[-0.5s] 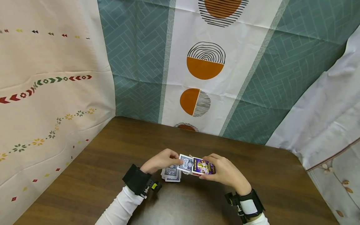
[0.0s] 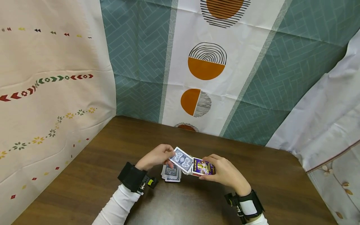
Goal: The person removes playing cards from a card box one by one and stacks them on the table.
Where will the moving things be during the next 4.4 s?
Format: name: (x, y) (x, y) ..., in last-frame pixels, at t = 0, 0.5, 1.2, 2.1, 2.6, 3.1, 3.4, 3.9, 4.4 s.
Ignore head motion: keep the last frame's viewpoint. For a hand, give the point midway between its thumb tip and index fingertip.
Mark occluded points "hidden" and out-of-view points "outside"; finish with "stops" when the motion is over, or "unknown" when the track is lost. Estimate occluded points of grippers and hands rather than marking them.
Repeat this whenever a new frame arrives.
blue-backed playing card: (182, 159) (176, 154) (169, 166) (168, 166) (170, 167) (169, 170) stops
left hand: (173, 156) (167, 148) (164, 157) (163, 159) (164, 159) (173, 158) (185, 169) (187, 171) (184, 167)

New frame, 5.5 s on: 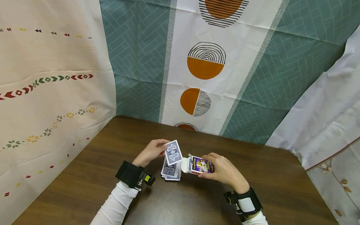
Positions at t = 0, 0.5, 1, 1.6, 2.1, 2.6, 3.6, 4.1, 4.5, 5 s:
blue-backed playing card: (173, 153) (169, 164) (167, 166) (166, 168) (166, 168) (166, 168) (166, 168) (166, 168) (166, 168) hidden
blue-backed playing card: hidden hidden hidden hidden hidden (186, 164) (176, 156) (174, 151) (167, 153) (167, 163)
left hand: (167, 146) (167, 155) (164, 157) (174, 157) (186, 169) (186, 168) (169, 154) (165, 149) (160, 145) (162, 155)

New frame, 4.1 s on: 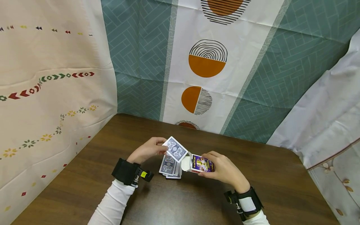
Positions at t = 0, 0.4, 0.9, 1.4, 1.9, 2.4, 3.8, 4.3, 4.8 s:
blue-backed playing card: (175, 149) (168, 151) (168, 161) (167, 164) (167, 165) (167, 165) (167, 165) (167, 165) hidden
blue-backed playing card: hidden hidden hidden hidden hidden hidden (184, 156) (177, 151) (170, 163)
left hand: (167, 148) (161, 144) (163, 153) (163, 157) (170, 153) (186, 166) (176, 157) (169, 149) (167, 156)

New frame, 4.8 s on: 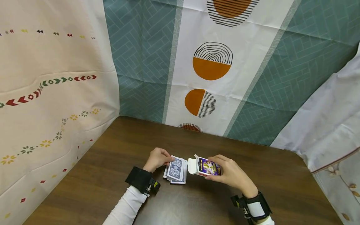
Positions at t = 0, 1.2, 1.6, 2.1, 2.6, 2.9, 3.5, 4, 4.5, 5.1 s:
blue-backed playing card: hidden hidden hidden (191, 167) (189, 168) (187, 164) (181, 160) (173, 157) (173, 167) (171, 168)
left hand: (171, 160) (189, 165) (190, 173) (190, 172) (184, 171) (180, 166) (172, 156) (167, 151) (168, 159) (166, 161)

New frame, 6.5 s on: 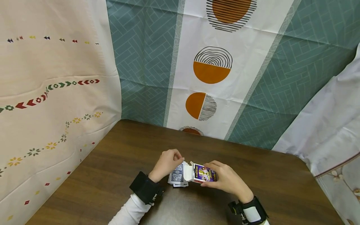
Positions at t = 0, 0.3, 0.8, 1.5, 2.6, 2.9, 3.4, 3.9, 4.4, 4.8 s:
blue-backed playing card: hidden hidden hidden (187, 169) (173, 158) (176, 169) (174, 173) (176, 173) (176, 177) (176, 177)
left hand: (180, 163) (188, 174) (188, 175) (182, 171) (170, 150) (171, 158) (170, 164) (169, 165) (180, 162) (187, 175)

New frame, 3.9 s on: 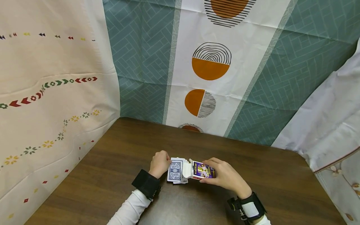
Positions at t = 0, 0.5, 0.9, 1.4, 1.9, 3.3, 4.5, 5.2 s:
blue-backed playing card: hidden hidden hidden hidden (188, 166) (173, 164) (173, 168) (174, 170)
left hand: (169, 162) (179, 159) (187, 173) (187, 173) (182, 167) (172, 153) (170, 158) (176, 159)

